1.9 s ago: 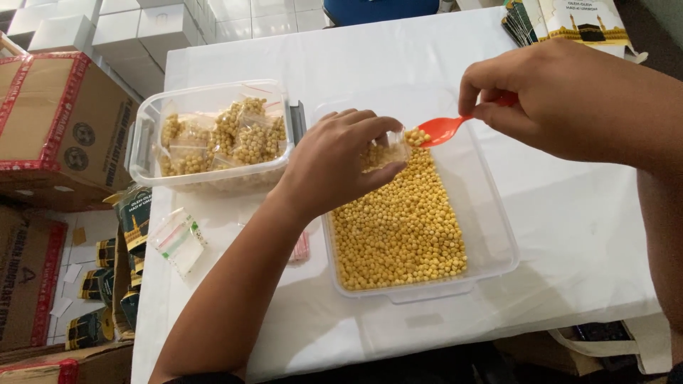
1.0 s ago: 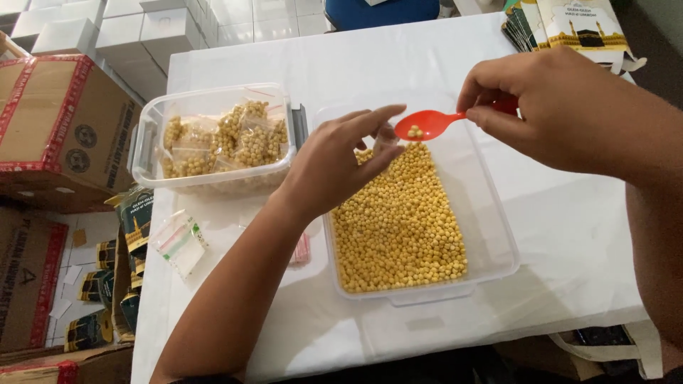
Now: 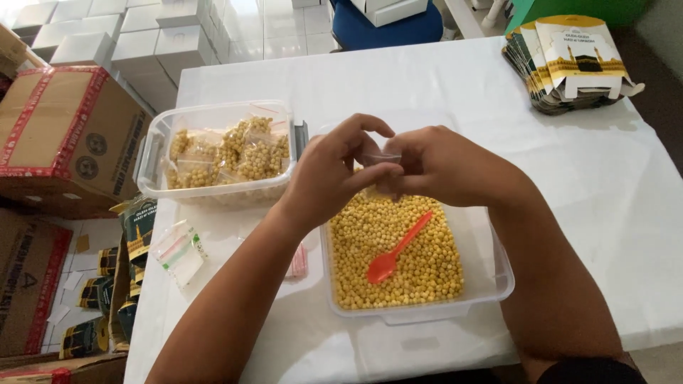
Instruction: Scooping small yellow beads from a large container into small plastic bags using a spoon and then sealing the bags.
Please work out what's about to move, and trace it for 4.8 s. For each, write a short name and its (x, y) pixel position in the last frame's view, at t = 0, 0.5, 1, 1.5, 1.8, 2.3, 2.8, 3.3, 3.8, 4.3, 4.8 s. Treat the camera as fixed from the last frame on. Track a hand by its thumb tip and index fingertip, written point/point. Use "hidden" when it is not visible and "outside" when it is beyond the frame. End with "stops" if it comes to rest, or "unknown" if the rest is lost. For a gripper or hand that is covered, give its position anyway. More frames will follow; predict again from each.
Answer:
small clear zip bag: (378, 176) (388, 153) (389, 158) (388, 166) (382, 147) (255, 92) (194, 155) hidden hidden hidden hidden
small clear zip bag: hidden hidden hidden hidden hidden hidden hidden hidden (270, 265) (265, 211) (391, 142)
left hand: (394, 167)/(391, 136) (383, 140)/(382, 135) (381, 141)/(377, 147) (381, 146)/(370, 157) (394, 164)/(378, 127) (248, 83)/(222, 58) (231, 197)/(210, 143) (275, 272)/(267, 259) (258, 279)/(260, 279) (250, 206)/(252, 217) (380, 122)/(379, 133)
right hand: (376, 193)/(387, 186) (382, 171)/(398, 164) (401, 140)/(404, 143) (402, 149)/(406, 154) (406, 137)/(409, 142) (411, 97)/(395, 136) (407, 99)/(392, 139) (405, 98)/(390, 139) (403, 103)/(391, 139) (388, 167)/(385, 162) (402, 146)/(404, 144)

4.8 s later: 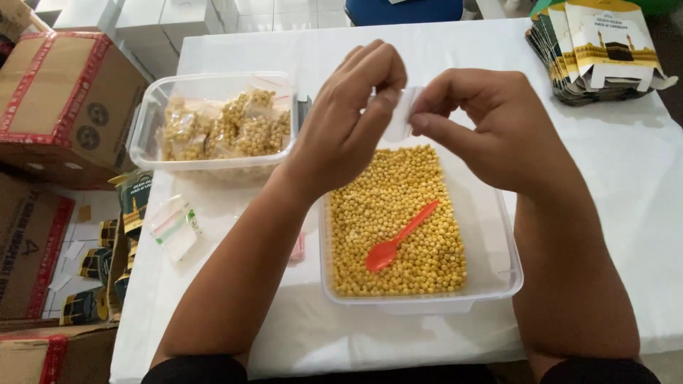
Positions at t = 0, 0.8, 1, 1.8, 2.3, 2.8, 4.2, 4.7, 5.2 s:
red plastic spoon: (400, 237) (400, 237) (400, 237) (400, 237) (400, 237) (400, 237) (400, 237) (401, 242) (394, 256)
small clear zip bag: (400, 114) (399, 127) (397, 122) (398, 122) (411, 113) (415, 131) (399, 118) (406, 124) (406, 127)
left hand: (389, 89)/(387, 102) (407, 118)/(374, 149) (394, 114)/(382, 139) (387, 124)/(380, 133) (417, 123)/(411, 84) (424, 142)/(419, 108) (421, 135)/(409, 100) (418, 142)/(408, 104) (418, 145)/(408, 110)
right hand: (412, 121)/(415, 119) (390, 134)/(417, 118) (392, 129)/(416, 98) (411, 127)/(410, 135) (413, 116)/(412, 104) (402, 116)/(427, 133) (424, 197)/(426, 206) (417, 231)/(424, 238) (413, 240)/(414, 254)

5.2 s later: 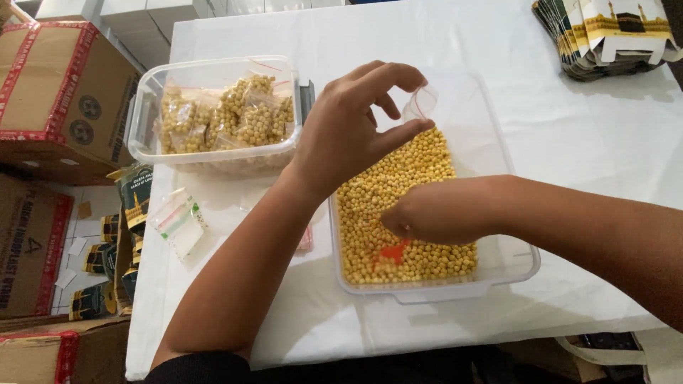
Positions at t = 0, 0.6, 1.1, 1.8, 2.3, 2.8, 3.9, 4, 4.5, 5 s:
red plastic spoon: (404, 241) (452, 186) (492, 122) (489, 119) (437, 218) (427, 213) (513, 111) (515, 111) (499, 112) (419, 186)
small clear zip bag: (417, 108) (403, 131) (409, 140) (409, 143) (414, 117) (404, 101) (413, 136) (413, 136) (414, 140) (409, 109)
left hand: (430, 126)/(420, 89) (422, 139)/(414, 119) (428, 156)/(419, 129) (429, 158)/(422, 134) (430, 104)/(410, 94) (423, 107)/(411, 87) (436, 160)/(424, 119) (435, 160)/(423, 119) (436, 160)/(425, 120) (432, 108)/(410, 93)
right hand: (424, 225)/(425, 238) (464, 185)/(484, 188) (503, 119)/(512, 123) (501, 118)/(523, 123) (444, 208)/(446, 217) (429, 209)/(459, 212) (520, 108)/(546, 114) (523, 106)/(547, 113) (505, 115)/(546, 120) (437, 178)/(416, 174)

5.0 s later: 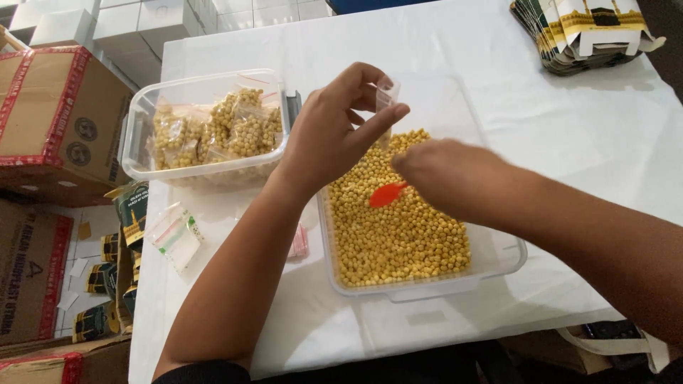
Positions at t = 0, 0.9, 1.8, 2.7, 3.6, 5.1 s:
red plastic spoon: (404, 186) (453, 158) (480, 112) (478, 102) (399, 190) (399, 190)
small clear zip bag: (385, 112) (379, 118) (389, 134) (392, 128) (378, 130) (250, 57)
left hand: (406, 109)/(386, 96) (412, 136)/(393, 103) (414, 153)/(398, 120) (412, 144)/(391, 115) (413, 138)/(368, 115) (249, 45)/(246, 53)
right hand: (422, 177)/(403, 174) (462, 161)/(473, 169) (491, 112)/(495, 115) (486, 99)/(494, 107) (402, 135)/(395, 120) (386, 101)/(401, 104)

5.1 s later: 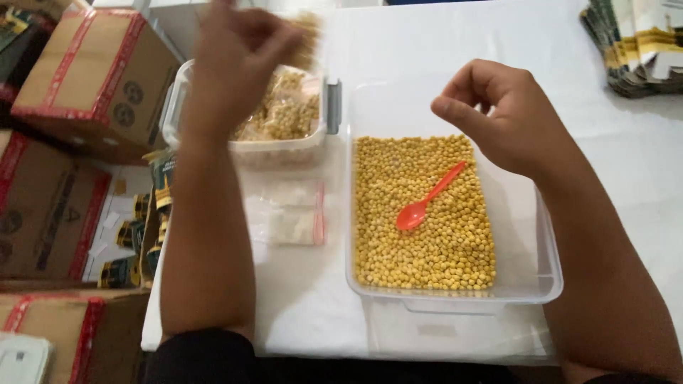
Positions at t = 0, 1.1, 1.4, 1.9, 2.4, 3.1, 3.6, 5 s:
small clear zip bag: hidden (282, 232) (301, 200) (444, 113) (450, 108) (448, 116) (460, 114) (442, 114)
left hand: (303, 31)/(298, 39) (270, 250)/(264, 251) (288, 204)/(284, 196) (439, 106)/(449, 101) (459, 110)/(415, 135) (434, 119)/(421, 134) (459, 130)/(469, 76) (460, 129)/(453, 99)
right hand: (435, 105)/(450, 111) (441, 113)/(456, 117) (428, 130)/(439, 126) (458, 134)/(451, 150) (439, 125)/(461, 141) (466, 122)/(489, 140) (470, 118)/(471, 126) (470, 110)/(472, 113)

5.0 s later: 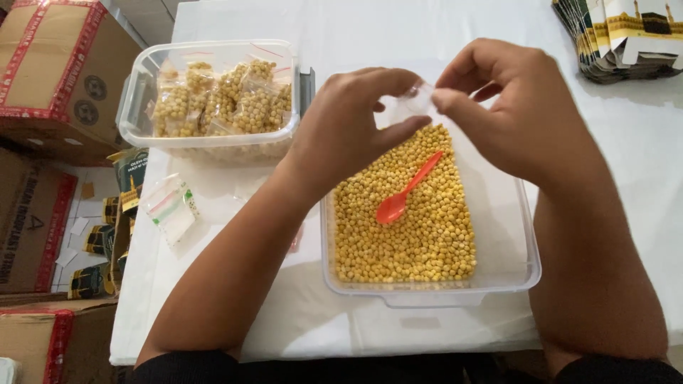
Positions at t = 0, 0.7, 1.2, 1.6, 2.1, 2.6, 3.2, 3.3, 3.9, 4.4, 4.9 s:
red plastic spoon: (408, 190) (415, 209) (403, 204) (393, 200) (379, 194) (403, 208) (472, 170) (497, 151) (514, 120) (530, 95) (409, 235)
small clear zip bag: (413, 101) (403, 99) (393, 79) (395, 78) (399, 75) (405, 73) (411, 113) (411, 123) (414, 145) (410, 126) (402, 81)
left hand: (431, 117)/(423, 85) (422, 116)/(410, 87) (414, 92)/(401, 63) (413, 90)/(397, 64) (417, 95)/(402, 57) (423, 98)/(406, 62) (431, 134)/(420, 103) (432, 141)/(423, 111) (436, 163)/(432, 130) (431, 130)/(427, 118) (412, 77)/(413, 63)
right hand: (441, 96)/(443, 99) (425, 189)/(434, 196) (422, 127)/(416, 108) (399, 174)/(403, 174) (423, 189)/(387, 190) (410, 206)/(427, 216) (479, 170)/(495, 180) (507, 151)/(515, 159) (531, 110)/(547, 129) (532, 100)/(558, 109) (430, 220)/(427, 239)

